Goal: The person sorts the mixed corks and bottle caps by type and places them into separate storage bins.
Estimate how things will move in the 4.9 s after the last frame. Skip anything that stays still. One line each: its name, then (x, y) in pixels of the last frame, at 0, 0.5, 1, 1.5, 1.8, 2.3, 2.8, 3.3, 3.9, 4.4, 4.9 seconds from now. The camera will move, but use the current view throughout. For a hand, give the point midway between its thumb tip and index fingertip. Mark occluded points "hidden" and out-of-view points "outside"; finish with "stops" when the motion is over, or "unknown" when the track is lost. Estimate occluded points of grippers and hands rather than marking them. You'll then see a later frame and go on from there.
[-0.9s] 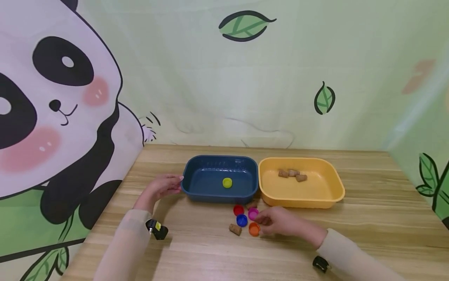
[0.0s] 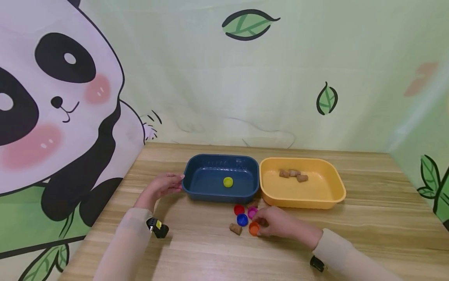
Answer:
orange bottle cap: (255, 229) (256, 226) (257, 213) (256, 189) (256, 178) (254, 173) (253, 167) (245, 159) (233, 156) (226, 155) (223, 159)
right hand: (249, 222) (250, 219) (253, 207) (252, 186) (252, 176) (251, 171) (249, 165) (243, 158) (231, 154) (225, 153) (222, 158)

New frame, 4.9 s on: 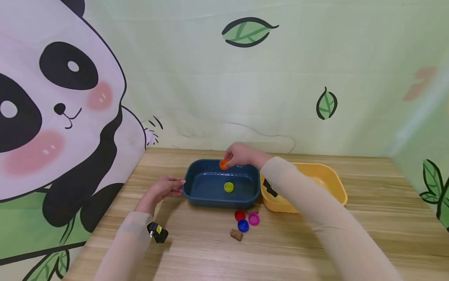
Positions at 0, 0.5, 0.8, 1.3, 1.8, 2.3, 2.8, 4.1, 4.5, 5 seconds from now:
orange bottle cap: (224, 164) (224, 167) (223, 169) (225, 173) (227, 177) stops
right hand: (223, 162) (222, 165) (222, 167) (224, 171) (226, 174) (228, 176) (229, 171) (238, 168) (243, 183) (250, 203)

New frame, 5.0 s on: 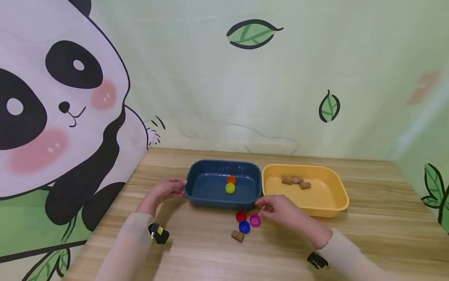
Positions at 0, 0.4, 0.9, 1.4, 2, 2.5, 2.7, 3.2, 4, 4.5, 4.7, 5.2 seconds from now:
pink bottle cap: (255, 220) (255, 220) (255, 220) (254, 221) (254, 222) (256, 223) (256, 223) (262, 216) (265, 192) (262, 180) (261, 175) (255, 166)
right hand: (253, 204) (251, 213) (248, 215) (248, 216) (249, 217) (251, 217) (251, 218) (256, 212) (260, 190) (257, 178) (256, 174) (251, 165)

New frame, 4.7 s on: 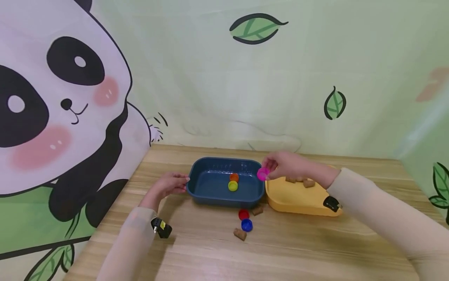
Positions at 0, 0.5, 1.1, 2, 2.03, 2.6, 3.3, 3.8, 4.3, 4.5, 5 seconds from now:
pink bottle cap: (264, 173) (259, 164) (242, 155) (229, 163) (228, 164) (225, 168) (225, 176) (224, 181) (223, 186) stops
right hand: (259, 172) (254, 163) (239, 154) (225, 162) (225, 162) (223, 166) (223, 174) (222, 177) (221, 181) stops

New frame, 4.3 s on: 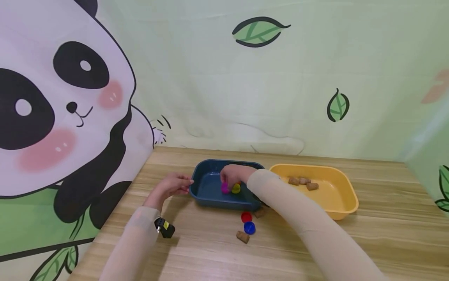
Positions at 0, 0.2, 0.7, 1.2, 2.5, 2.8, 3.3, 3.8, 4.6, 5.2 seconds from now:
right hand: (224, 183) (224, 185) (223, 185) (226, 178) (240, 174) (245, 175) (254, 183) (260, 201) (260, 208) (257, 209)

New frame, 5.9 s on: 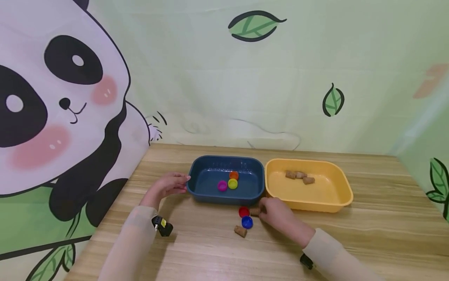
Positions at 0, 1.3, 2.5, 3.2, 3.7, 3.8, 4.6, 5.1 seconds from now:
brown cork: (256, 212) (288, 213) (308, 186) (312, 166) (308, 163) (308, 164) (300, 168) (297, 175)
right hand: (255, 208) (285, 210) (304, 185) (307, 164) (305, 162) (305, 162) (298, 166) (294, 173)

